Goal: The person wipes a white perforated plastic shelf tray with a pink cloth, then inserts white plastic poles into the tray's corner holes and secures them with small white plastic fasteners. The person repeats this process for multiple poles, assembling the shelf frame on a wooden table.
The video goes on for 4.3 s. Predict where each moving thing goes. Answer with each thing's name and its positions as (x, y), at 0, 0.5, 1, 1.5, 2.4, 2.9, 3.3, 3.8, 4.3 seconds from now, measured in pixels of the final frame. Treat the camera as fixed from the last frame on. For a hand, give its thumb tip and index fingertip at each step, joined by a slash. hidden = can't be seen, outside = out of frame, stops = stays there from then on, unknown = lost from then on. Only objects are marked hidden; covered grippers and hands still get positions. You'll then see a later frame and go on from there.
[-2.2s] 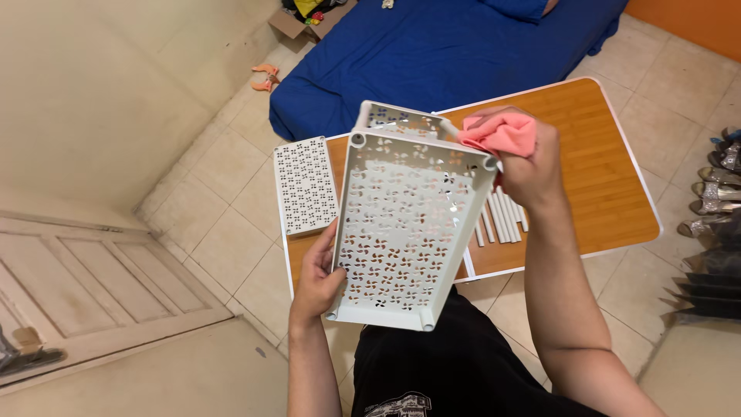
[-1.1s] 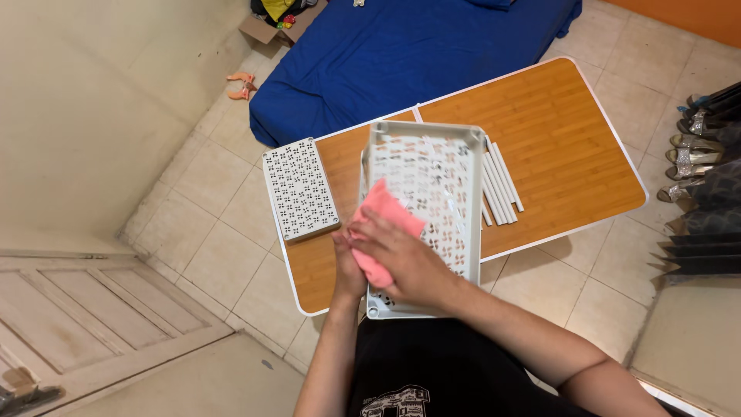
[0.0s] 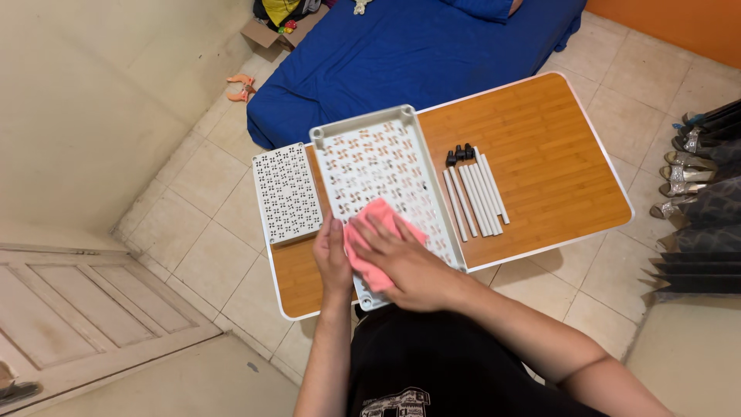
white two-tier perforated shelf frame: (386, 203) (371, 201) (394, 221) (373, 196) (370, 223) (348, 219) (376, 230) (373, 238) (382, 242)
pink cloth: (380, 241) (395, 218) (374, 223) (383, 275) (388, 243) (399, 240) (455, 231) (450, 230) (471, 192)
left hand: (337, 220)/(339, 200) (339, 225)/(328, 198) (333, 226)/(346, 206) (336, 216)/(328, 195) (374, 241)/(378, 208) (386, 248)/(381, 206) (316, 241)/(306, 198) (321, 217)/(301, 201) (331, 216)/(329, 198)
right hand: (374, 285)/(349, 233) (384, 255)/(390, 191) (355, 266)/(345, 207) (380, 313)/(354, 276) (367, 257)/(395, 206) (382, 248)/(407, 209) (442, 240)/(448, 216) (439, 236)/(439, 223) (479, 187)/(473, 177)

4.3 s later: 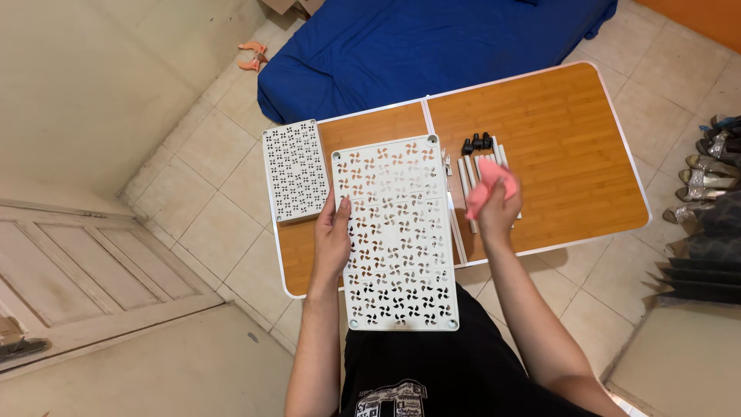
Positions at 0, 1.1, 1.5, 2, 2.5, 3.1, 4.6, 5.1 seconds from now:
white two-tier perforated shelf frame: (395, 232) (383, 200) (388, 190) (408, 197) (386, 196) (400, 210) (361, 168) (368, 183)
pink cloth: (490, 185) (449, 181) (406, 231) (507, 137) (417, 220) (461, 223) (462, 192) (398, 210)
left hand: (345, 202)/(343, 182) (335, 203)/(326, 173) (375, 223)/(369, 209) (377, 271)/(374, 268) (365, 219)/(370, 231) (321, 208)/(358, 214) (320, 231)/(332, 205) (329, 232)/(369, 196)
right hand: (500, 181)/(494, 170) (439, 186)/(420, 176) (379, 264)/(376, 232) (472, 169)/(462, 146) (397, 253)/(391, 236) (440, 239)/(440, 231) (442, 211)/(469, 162) (368, 255)/(360, 214)

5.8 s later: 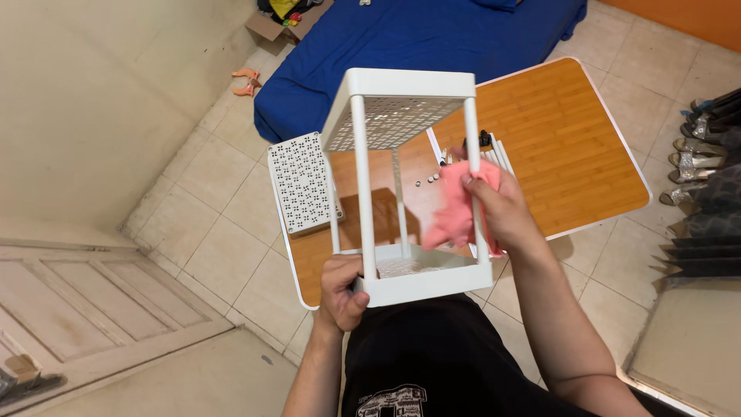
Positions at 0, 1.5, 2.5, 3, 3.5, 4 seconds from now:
white two-tier perforated shelf frame: (403, 191) (397, 179) (418, 207) (404, 204) (401, 225) (405, 218)
pink cloth: (461, 206) (420, 228) (508, 150) (459, 125) (422, 150) (382, 223)
left hand: (364, 298)/(371, 282) (363, 216)/(369, 194) (367, 278)/(363, 224) (359, 268)/(355, 221) (373, 251)/(373, 223) (342, 230)/(329, 206)
right hand: (465, 177)/(449, 152) (383, 263)/(370, 237) (516, 134)/(488, 126) (447, 116)/(442, 103) (383, 182)/(375, 175) (357, 263)/(349, 220)

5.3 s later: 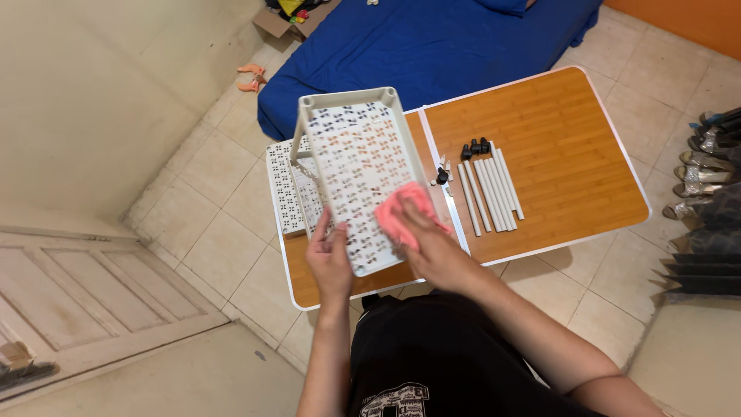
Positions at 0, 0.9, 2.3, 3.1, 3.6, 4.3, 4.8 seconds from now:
white two-tier perforated shelf frame: (359, 183) (390, 215) (353, 230) (370, 218) (376, 213) (364, 218) (364, 218)
pink cloth: (408, 214) (393, 244) (385, 274) (392, 252) (395, 237) (412, 252) (448, 255)
left hand: (341, 225)/(329, 206) (358, 257)/(354, 230) (341, 285)/(333, 258) (348, 261)/(345, 233) (361, 254)/(343, 220) (406, 240)/(398, 231) (469, 265)/(430, 236)
right hand: (405, 245)/(394, 203) (373, 271)/(360, 255) (389, 294)/(374, 281) (389, 272)/(376, 259) (392, 245)/(385, 232) (423, 240)/(422, 219) (472, 243)/(473, 228)

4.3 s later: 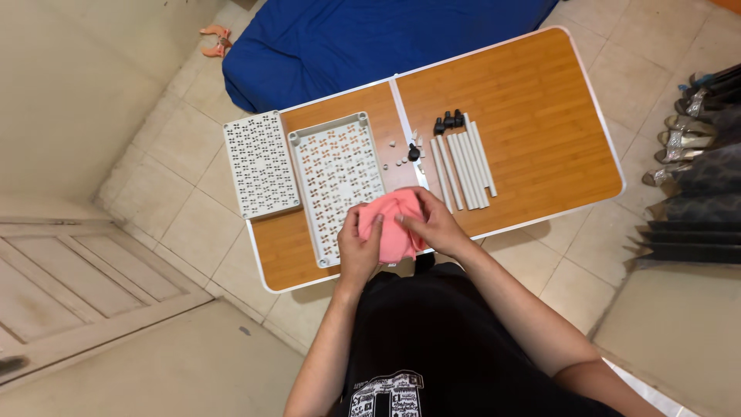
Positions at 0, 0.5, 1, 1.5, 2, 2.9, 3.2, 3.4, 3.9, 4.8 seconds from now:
white two-tier perforated shelf frame: (339, 189) (339, 189) (339, 189) (339, 189) (353, 190) (387, 200) (377, 203) (376, 200) (357, 197) (363, 205)
pink cloth: (393, 225) (430, 226) (423, 219) (420, 233) stops
white plastic pole: (450, 173) (450, 173) (450, 173) (454, 171) (445, 176) (434, 226) (422, 199) (426, 196) (439, 182) (431, 185)
left hand: (380, 216)/(373, 207) (446, 238)/(408, 210) (448, 234)/(437, 216) (361, 240)/(359, 230) (335, 244)/(332, 234) (368, 231)/(360, 203) (365, 237)/(365, 222) (370, 246)/(367, 218) (373, 241)/(369, 209) (382, 244)/(379, 231)
right hand: (397, 216)/(397, 194) (451, 215)/(452, 200) (451, 229)/(454, 213) (449, 226)/(447, 216) (456, 189)/(458, 182) (499, 238)/(510, 217) (393, 215)/(394, 195) (392, 215)/(392, 202) (407, 200)/(409, 189) (397, 216)/(403, 201)

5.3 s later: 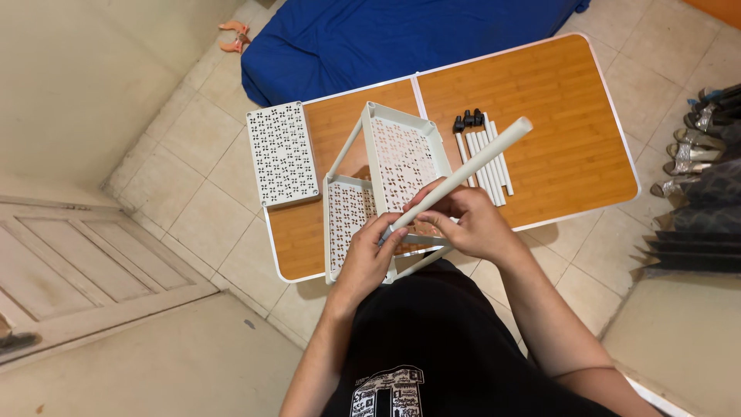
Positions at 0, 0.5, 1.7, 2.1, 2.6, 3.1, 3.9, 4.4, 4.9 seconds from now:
white two-tier perforated shelf frame: (391, 191) (389, 193) (406, 195) (411, 189) (404, 190) (417, 190) (410, 175) (372, 171) (374, 165)
white plastic pole: (460, 176) (450, 185) (490, 227) (489, 210) (470, 213) (485, 217) (394, 213) (347, 238) (348, 240)
left hand: (405, 231)/(406, 220) (400, 234)/(404, 225) (428, 268)/(414, 212) (434, 265)/(409, 227) (426, 255)/(403, 224) (432, 264)/(400, 234) (399, 242)/(383, 203) (381, 241)/(339, 204) (369, 240)/(329, 201)
right hand: (424, 216)/(416, 201) (411, 225)/(406, 206) (424, 248)/(426, 241) (458, 214)/(463, 237) (436, 201)/(440, 231) (590, 199)/(515, 222) (382, 235)/(381, 222) (353, 252)/(339, 236) (356, 249)/(345, 228)

